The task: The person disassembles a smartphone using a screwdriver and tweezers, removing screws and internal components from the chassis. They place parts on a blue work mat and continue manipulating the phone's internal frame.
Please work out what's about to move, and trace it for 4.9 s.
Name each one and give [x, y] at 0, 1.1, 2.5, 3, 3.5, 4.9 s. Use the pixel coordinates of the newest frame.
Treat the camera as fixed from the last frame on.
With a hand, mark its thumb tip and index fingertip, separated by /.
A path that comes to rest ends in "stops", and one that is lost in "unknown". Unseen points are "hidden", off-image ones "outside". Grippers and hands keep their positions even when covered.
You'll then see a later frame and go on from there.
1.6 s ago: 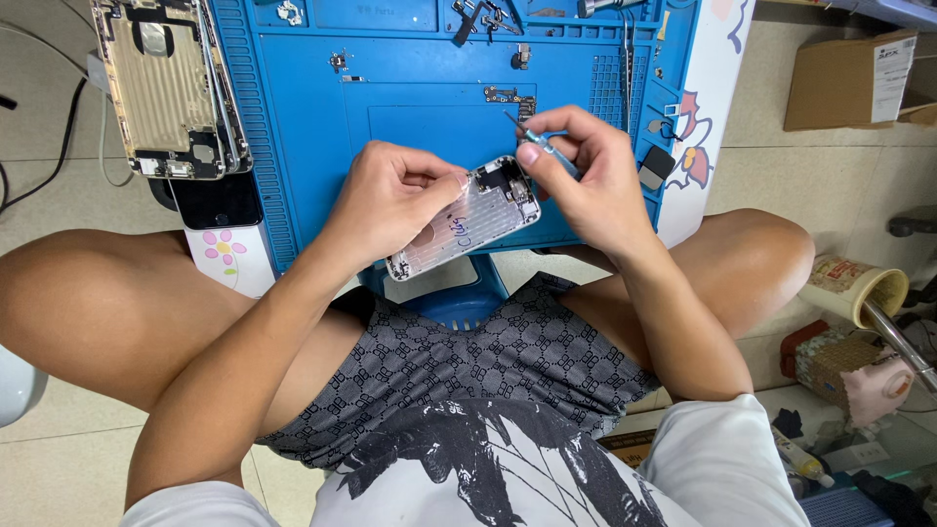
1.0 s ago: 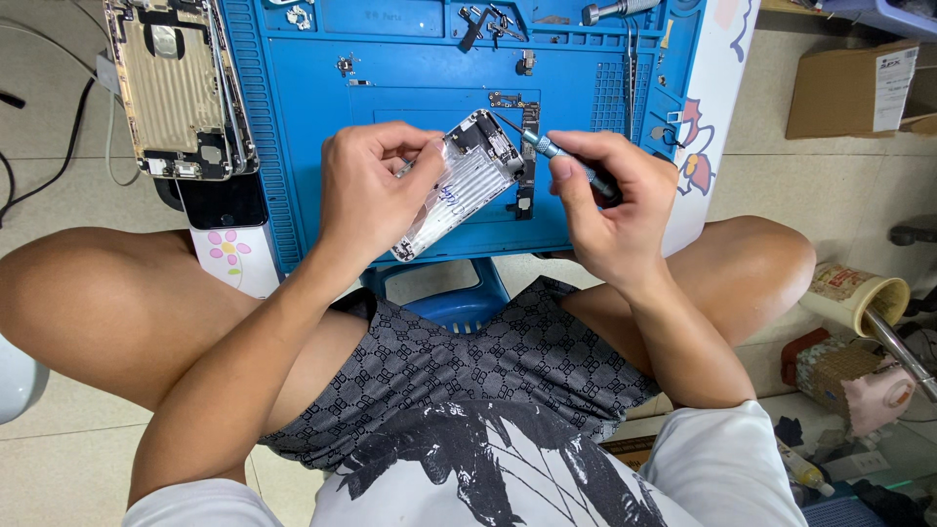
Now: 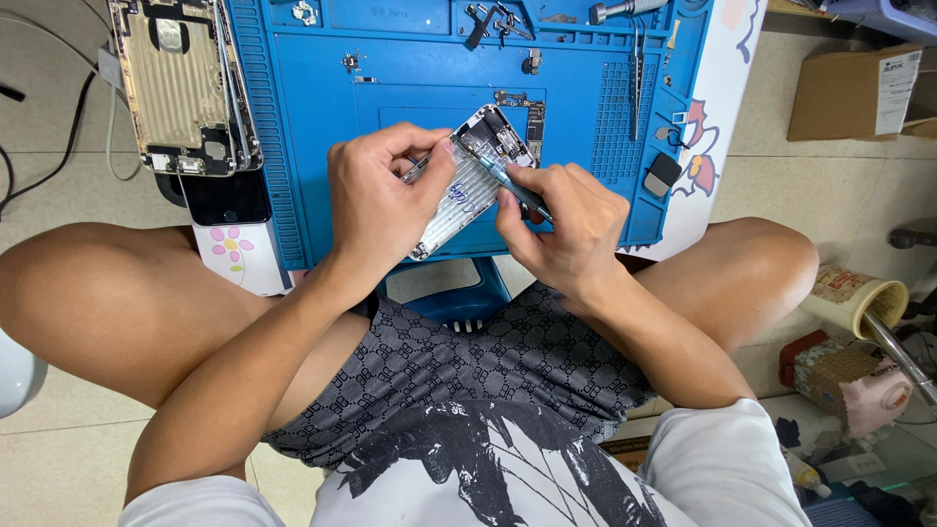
silver phone chassis with blue handwriting: [467, 181] [470, 181] [471, 189] [472, 189] [473, 189] [484, 189]
left hand: [441, 144]/[454, 133] [437, 146]/[456, 135] [447, 160]/[456, 148] [449, 159]/[457, 149] [449, 160]/[456, 153] [461, 165]/[470, 158]
right hand: [505, 183]/[505, 173] [506, 185]/[510, 171] [488, 184]/[510, 162] [492, 181]/[501, 165] [492, 180]/[500, 167] [509, 161]/[512, 198]

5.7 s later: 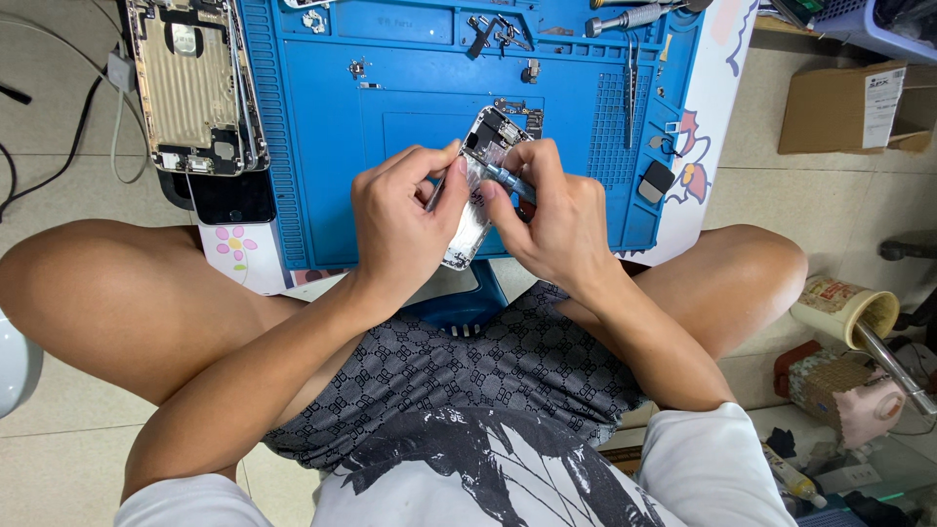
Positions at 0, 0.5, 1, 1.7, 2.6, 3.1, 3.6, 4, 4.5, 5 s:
silver phone chassis with blue handwriting: [476, 187] [475, 186] [474, 187] [480, 192] [489, 198] [492, 191] [497, 204] [497, 214] [497, 223] [497, 223]
blue and black precision screwdriver: [512, 181] [512, 179] [511, 179] [515, 183] [530, 194] [542, 191] [598, 149] [583, 161] [567, 165] [567, 166]
left hand: [457, 162]/[463, 150] [455, 160]/[461, 148] [456, 159]/[462, 145] [457, 171]/[466, 158] [462, 180]/[476, 167] [468, 176]/[482, 156] [472, 173]/[487, 152] [484, 180]/[505, 178] [480, 187]/[510, 199] [479, 191]/[499, 206]
right hand: [487, 183]/[508, 172] [492, 178]/[509, 168] [490, 177]/[505, 168] [498, 175]/[511, 178] [508, 178]/[523, 191] [516, 166]/[527, 189] [588, 153]/[580, 115] [572, 165]/[541, 121] [571, 179]/[522, 131] [596, 168]/[530, 129]

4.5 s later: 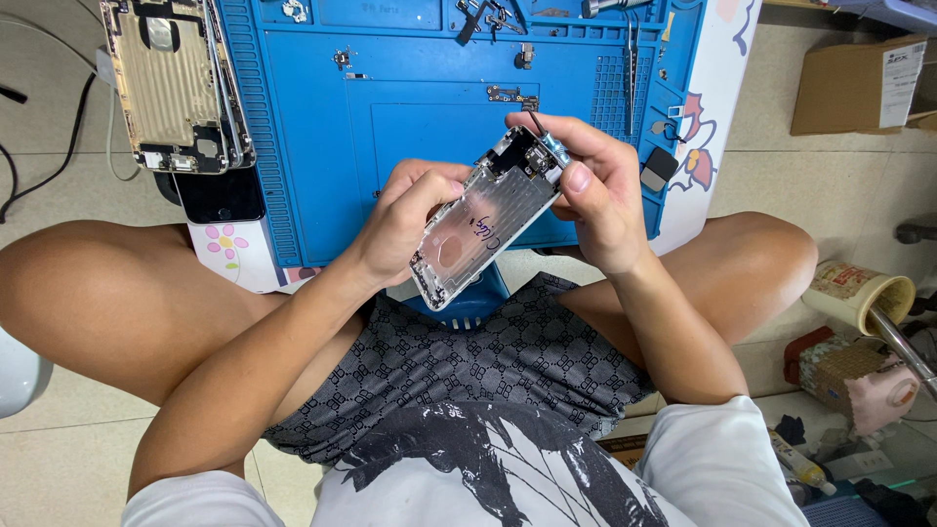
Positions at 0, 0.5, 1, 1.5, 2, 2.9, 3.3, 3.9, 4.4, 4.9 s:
silver phone chassis with blue handwriting: [486, 218] [487, 217] [332, 78] [327, 65] [406, 128] [438, 143] stops
blue and black precision screwdriver: [561, 155] [560, 156] [521, 87] [476, 55] [543, 43] [595, 84] [585, 88] [567, 105] [549, 136] [551, 136]
left hand: [470, 180]/[502, 191] [470, 183]/[491, 199] [287, 52]/[307, 120] [292, 43]/[278, 115] [416, 105]/[427, 77] [463, 117]/[458, 105] [468, 124]/[459, 110] [466, 99]/[463, 73] [474, 123]/[472, 103] [470, 118]/[470, 109]
right hand: [564, 170]/[514, 119] [589, 158]/[522, 117] [511, 87]/[507, 62] [473, 58]/[467, 34] [533, 41]/[529, 14] [587, 88]/[588, 60] [578, 93]/[579, 63] [561, 108]/[556, 84] [527, 137]/[529, 119] [529, 136]/[533, 118]

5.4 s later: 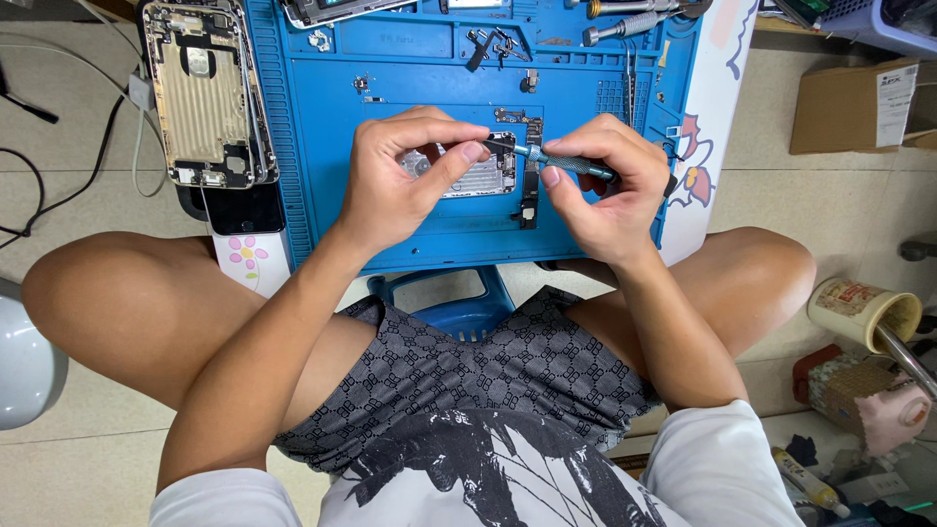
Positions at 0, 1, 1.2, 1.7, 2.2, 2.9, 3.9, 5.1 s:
silver phone chassis with blue handwriting: [449, 164] [449, 164] [449, 164] [449, 164] [449, 164] [451, 161] [486, 161] [493, 171]
blue and black precision screwdriver: [559, 160] [558, 166] [557, 167] [559, 166] [558, 163] [569, 148] [539, 178] [525, 185]
left hand: [479, 145]/[489, 135] [488, 154]/[498, 144] [490, 156]/[499, 143] [490, 153]/[500, 141] [487, 149]/[492, 119] [439, 119]/[446, 138] [449, 130]/[477, 112] [446, 155]/[474, 123]
right hand: [540, 162]/[542, 148] [543, 165]/[539, 151] [544, 166]/[539, 153] [547, 163]/[540, 152] [551, 158]/[541, 149] [565, 147]/[554, 137] [534, 179]/[546, 175] [516, 187]/[527, 185]

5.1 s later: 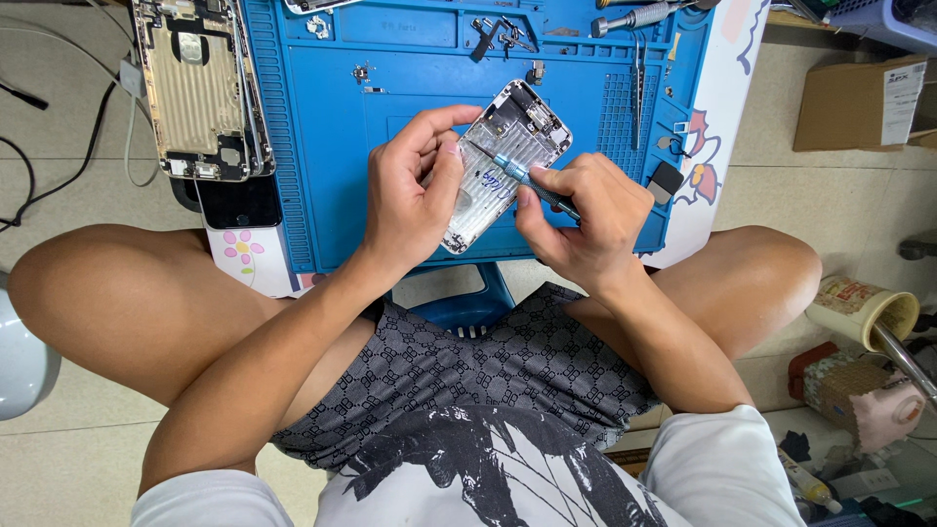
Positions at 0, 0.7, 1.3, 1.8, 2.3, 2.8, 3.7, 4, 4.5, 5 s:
left hand: [448, 148]/[477, 115] [459, 156]/[477, 109] [464, 161]/[473, 120] [466, 164]/[474, 126] [467, 165]/[474, 130] [471, 169]/[478, 133] [479, 168]/[487, 136] [473, 162]/[481, 127] [478, 169]/[486, 135] [478, 173]/[486, 139]
right hand: [521, 182]/[532, 181] [524, 178]/[529, 165] [522, 181]/[527, 168] [506, 183]/[520, 168] [509, 188]/[518, 178] [505, 190]/[516, 171] [518, 180]/[518, 200] [507, 180]/[520, 173] [518, 180]/[523, 178] [515, 183]/[522, 181]

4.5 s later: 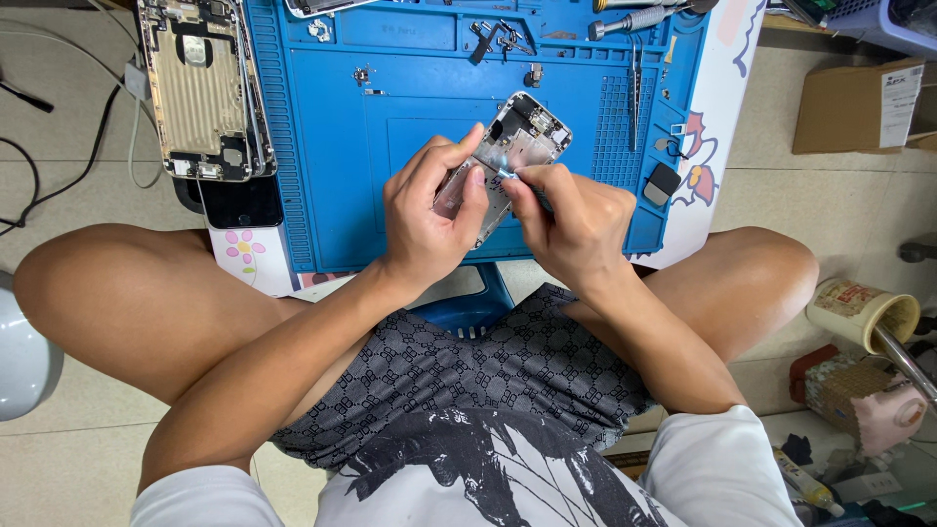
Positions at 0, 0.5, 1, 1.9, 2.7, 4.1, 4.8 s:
left hand: [475, 169]/[482, 135] [475, 172]/[483, 139] [477, 172]/[485, 138] [478, 177]/[484, 144] [480, 173]/[489, 143] [485, 162]/[468, 118] [487, 164]/[474, 120]

